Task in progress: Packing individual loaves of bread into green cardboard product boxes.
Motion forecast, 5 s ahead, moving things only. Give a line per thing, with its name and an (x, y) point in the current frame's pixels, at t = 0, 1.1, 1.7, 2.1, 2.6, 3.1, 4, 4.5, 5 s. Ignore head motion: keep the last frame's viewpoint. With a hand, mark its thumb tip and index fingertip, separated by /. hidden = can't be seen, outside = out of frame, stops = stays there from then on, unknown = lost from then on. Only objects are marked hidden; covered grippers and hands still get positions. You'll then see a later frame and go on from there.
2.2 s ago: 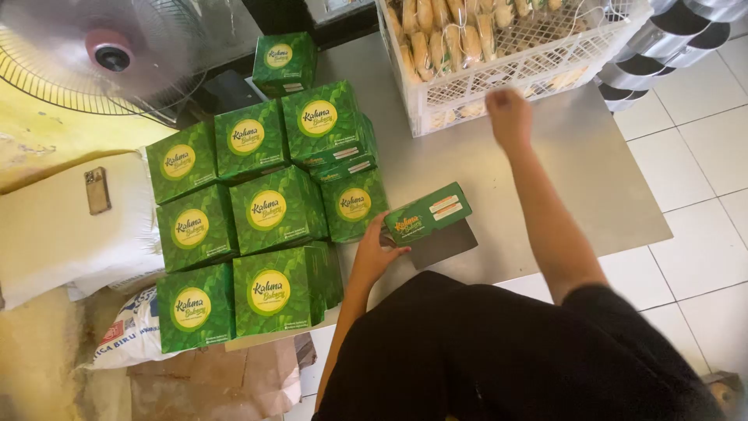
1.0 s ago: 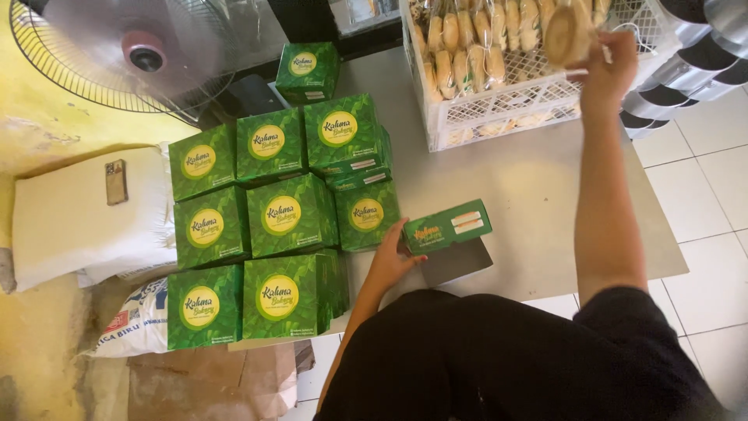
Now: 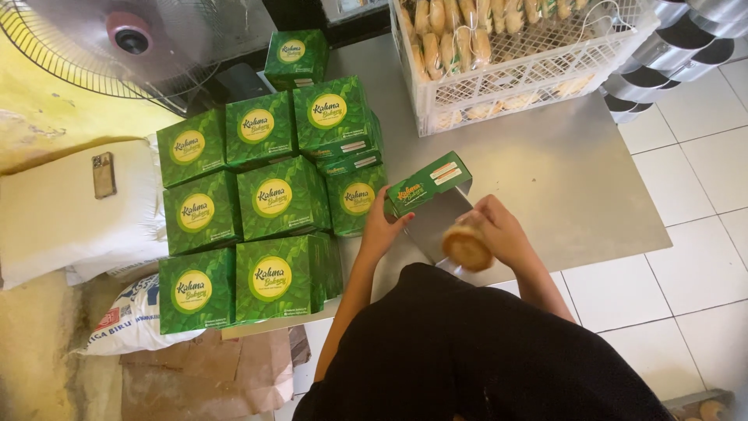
green bakery box: (430, 199) (441, 212) (440, 216) (438, 215) (443, 215) (432, 187) (364, 197) (356, 187) (356, 187)
left hand: (413, 215)/(389, 185) (406, 241)/(397, 204) (401, 238)/(401, 215) (423, 242)/(404, 213) (428, 247)/(406, 219) (412, 236)/(399, 207) (385, 246)/(370, 213) (387, 221)/(358, 197) (369, 223)/(352, 195)
right hand: (475, 211)/(475, 212) (477, 211)/(480, 188) (485, 220)/(475, 203) (460, 218)/(469, 200) (467, 219)/(475, 201) (466, 201)/(472, 183) (399, 221)/(402, 195) (439, 219)/(436, 202) (441, 215)/(436, 200)

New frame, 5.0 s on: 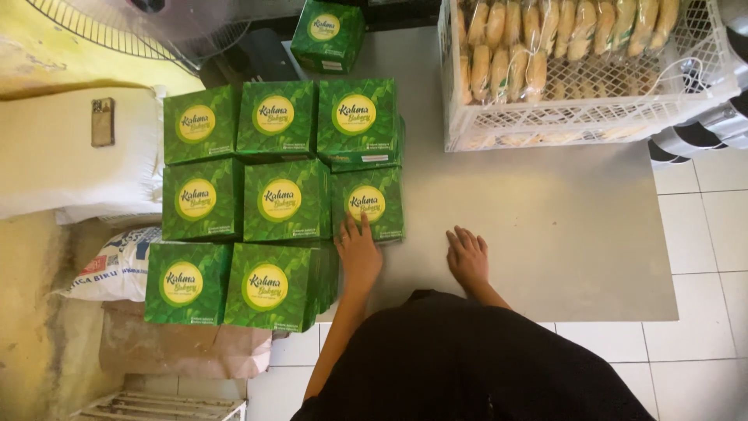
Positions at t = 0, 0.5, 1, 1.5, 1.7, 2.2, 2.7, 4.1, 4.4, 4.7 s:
green bakery box: (327, 36) (327, 36) (329, 39) (327, 52) (352, 67) (404, 95) (406, 76) (391, 235) (390, 257) (396, 251)
left hand: (375, 244)/(362, 212) (384, 127)/(382, 100) (360, 51)/(346, 38) (340, 85)/(329, 64) (359, 98)/(354, 78) (389, 88)/(378, 94) (393, 62)/(381, 65) (348, 270)/(319, 237) (353, 274)/(329, 247) (365, 264)/(342, 241)
right hand: (451, 248)/(449, 231) (453, 249)/(451, 230) (453, 252)/(452, 230) (455, 264)/(452, 238) (450, 263)/(449, 238) (452, 265)/(449, 237) (453, 256)/(452, 233) (434, 288)/(421, 242) (426, 302)/(415, 254) (445, 291)/(440, 244)

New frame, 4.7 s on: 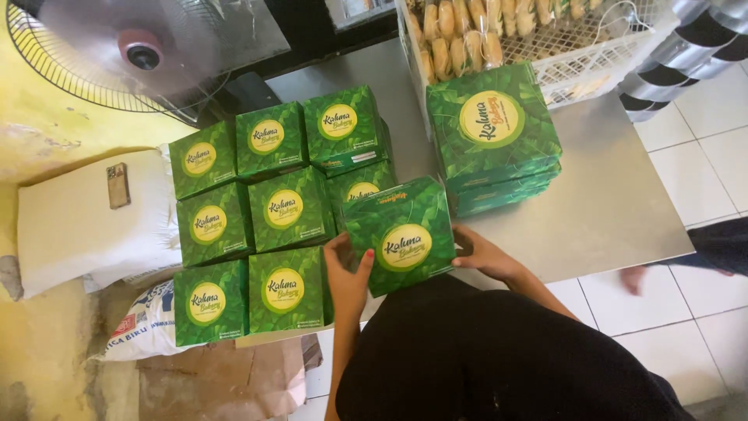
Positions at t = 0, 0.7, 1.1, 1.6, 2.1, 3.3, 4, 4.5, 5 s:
green bakery box: (399, 236) (399, 248) (400, 248) (406, 239) (404, 236) (365, 200) (354, 178) stops
plastic-wrapped bread with green topping: hidden hidden hidden hidden hidden hidden (491, 44) (513, 31) (522, 19)
left hand: (370, 252)/(346, 237) (374, 259)/(347, 244) (374, 260)/(354, 247) (369, 255)/(354, 241) (363, 260)/(345, 240) (333, 221)/(302, 204) (331, 204)/(297, 188) (325, 203)/(293, 190) (321, 198)/(294, 184)
right hand: (453, 266)/(440, 226) (449, 266)/(440, 243) (450, 265)/(441, 249) (462, 251)/(448, 243) (458, 246)/(445, 245) (514, 58)/(506, 59) (496, 59)/(492, 56) (523, 26)/(536, 25) (543, 4)/(540, 2)

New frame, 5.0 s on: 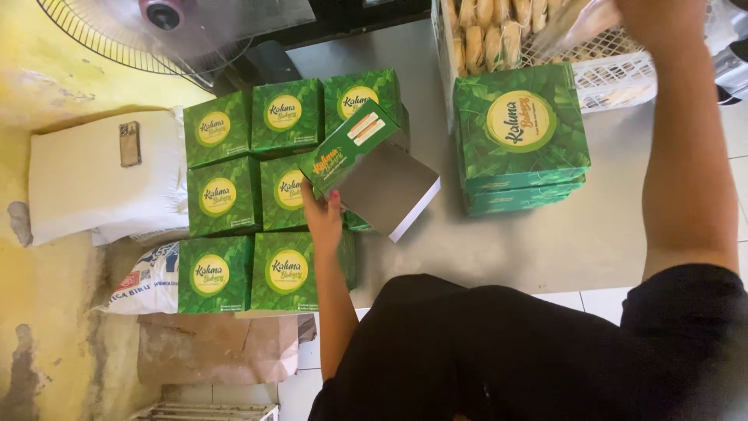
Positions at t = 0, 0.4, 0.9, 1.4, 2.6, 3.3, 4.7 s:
green bakery box: (372, 171) (364, 174) (365, 177) (382, 189) (391, 200) stops
plastic-wrapped bread with green topping: (573, 26) (433, 193) (379, 194) hidden hidden hidden hidden
left hand: (336, 191)/(310, 174) (330, 192)/(308, 174) (334, 196)/(307, 176) (344, 218)/(330, 185) (351, 227)/(347, 213) (360, 227)/(353, 216) (364, 236)/(357, 220)
right hand: (598, 13)/(596, 9) (446, 164)/(443, 158) (410, 198)/(411, 191) (412, 166)/(411, 143) (456, 211)/(439, 193) (443, 199)/(439, 191) (432, 215)/(437, 201)

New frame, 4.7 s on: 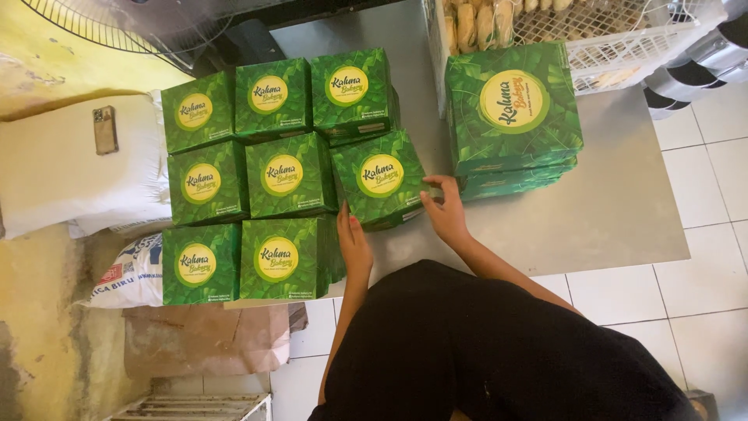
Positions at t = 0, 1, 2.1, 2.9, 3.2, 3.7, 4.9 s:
green bakery box: (381, 180) (359, 163) stops
left hand: (353, 217)/(346, 202) (353, 215)/(338, 212) (370, 208)/(358, 185) (371, 207)/(359, 183) (371, 208)/(359, 183) (372, 210)/(360, 181) (377, 212)/(364, 180)
right hand: (422, 195)/(427, 180) (387, 196)/(397, 169) (391, 199)/(391, 169) (403, 208)/(403, 199) (398, 212)/(407, 197) (400, 215)/(406, 200) (638, 92)/(650, 98)

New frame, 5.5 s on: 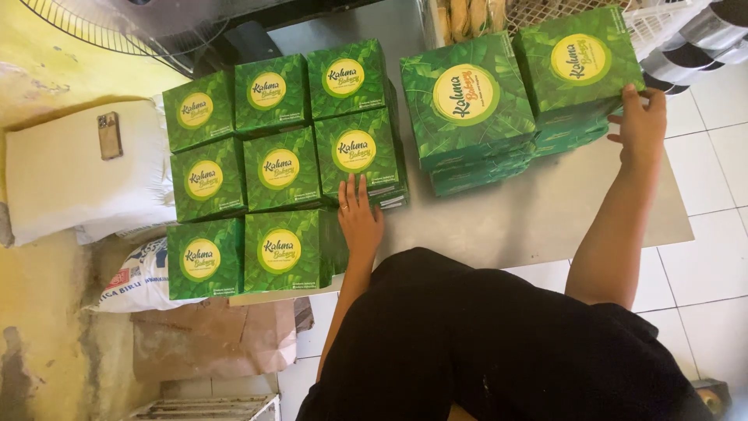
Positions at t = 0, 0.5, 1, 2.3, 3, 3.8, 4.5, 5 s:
green bakery box: (579, 66) (581, 70) (594, 82) (589, 69) stops
left hand: (376, 207)/(361, 176) (375, 207)/(361, 177) (375, 209)/(362, 178) (383, 214)/(367, 181) (377, 204)/(363, 178) (424, 180)/(400, 164) (412, 190)/(397, 171) (379, 201)/(372, 186)
right hand: (629, 86)/(637, 90) (629, 90)/(635, 97) (646, 119)/(635, 118) (653, 92)/(644, 101) (642, 105)/(628, 109) (637, 103)/(621, 107) (654, 107)/(641, 107) (683, 106)/(686, 102)

